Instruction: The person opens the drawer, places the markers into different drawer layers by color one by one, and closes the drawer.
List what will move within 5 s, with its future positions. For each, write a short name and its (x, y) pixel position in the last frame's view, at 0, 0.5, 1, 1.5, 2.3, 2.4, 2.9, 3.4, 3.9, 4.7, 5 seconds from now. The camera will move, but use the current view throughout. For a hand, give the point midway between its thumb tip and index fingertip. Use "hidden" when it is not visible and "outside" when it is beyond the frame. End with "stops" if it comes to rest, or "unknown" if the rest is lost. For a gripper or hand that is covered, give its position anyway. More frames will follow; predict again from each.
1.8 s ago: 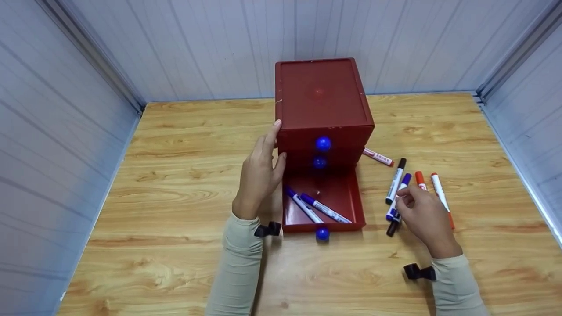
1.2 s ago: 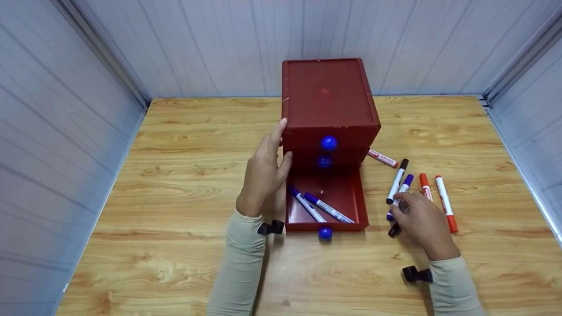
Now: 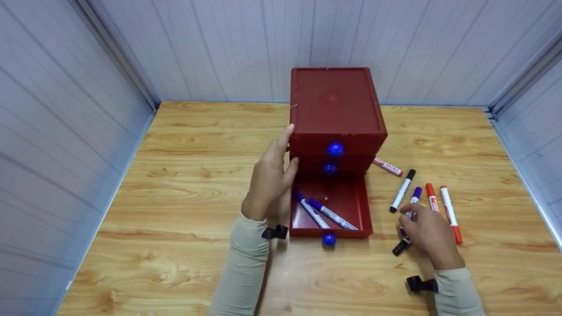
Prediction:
blue-capped white marker: (411, 209) (414, 207) (411, 201) (409, 196) (398, 191) (398, 191) (391, 190) (375, 196) (364, 199) (352, 197) (347, 195)
right hand: (398, 211) (401, 204) (400, 201) (400, 196) (393, 200) (392, 200) (388, 205) (373, 212) (362, 214) (344, 204) (340, 203)

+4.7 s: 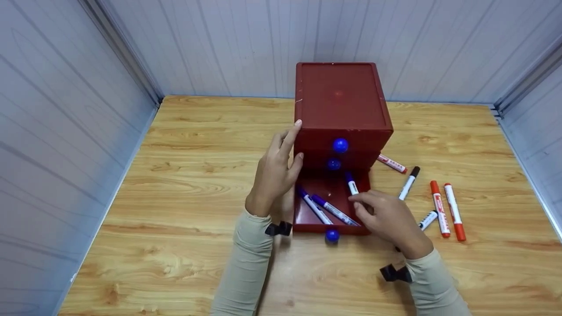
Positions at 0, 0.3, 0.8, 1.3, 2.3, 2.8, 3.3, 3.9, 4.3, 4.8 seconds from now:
blue-capped white marker: (356, 193) (351, 191) (351, 188) (348, 185) (338, 193) stops
right hand: (348, 200) (344, 199) (341, 196) (340, 193) (341, 201) (342, 207) (337, 221) (334, 234) (330, 236) (326, 240)

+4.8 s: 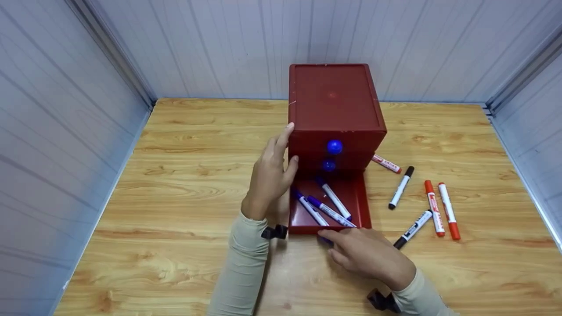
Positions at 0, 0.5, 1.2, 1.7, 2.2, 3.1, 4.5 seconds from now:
red bottom drawer with blue knob: (329, 205) (329, 205) (329, 205) (329, 205) (331, 194) (329, 186) (327, 177)
right hand: (321, 241) (320, 244) (320, 238) (321, 232) (318, 225) (317, 208) (319, 188)

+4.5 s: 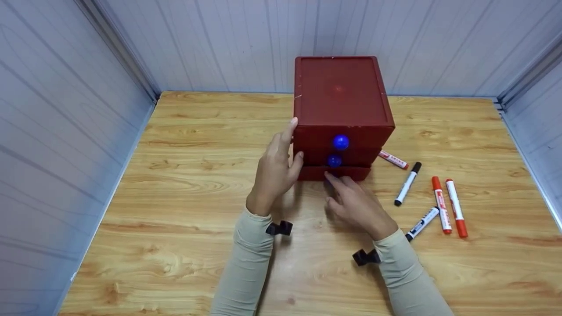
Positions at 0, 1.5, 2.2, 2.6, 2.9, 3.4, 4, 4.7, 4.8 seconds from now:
red middle drawer with blue knob: (335, 158) (335, 158) (336, 159) (337, 159) (339, 161) (339, 163) (340, 165) (340, 170) (340, 172)
right hand: (324, 184) (325, 173) (327, 168) (328, 170) (329, 173) (328, 176) (328, 183) (329, 197) (329, 199)

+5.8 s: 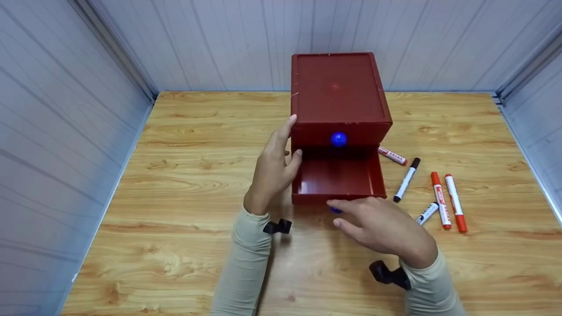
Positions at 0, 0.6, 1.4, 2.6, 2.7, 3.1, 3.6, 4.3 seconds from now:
right hand: (327, 212) (333, 210) (338, 201) (366, 188) (371, 187) (395, 179) (405, 178) (415, 181)

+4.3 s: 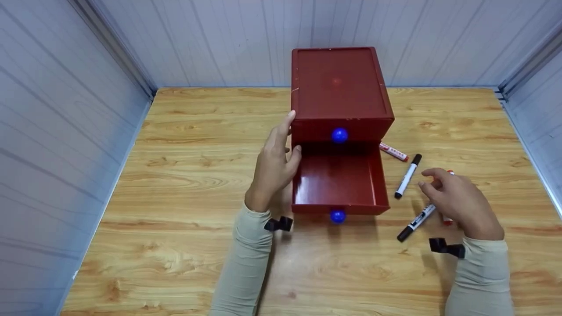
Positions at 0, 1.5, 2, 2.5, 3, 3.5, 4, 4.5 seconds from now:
red-capped white marker: (447, 219) (444, 196) (443, 196) (443, 191) (439, 187) (436, 175) (442, 165) (432, 164)
right hand: (416, 177) (433, 182) (436, 183) (439, 175) (436, 162) (448, 157) (460, 153) (454, 152)

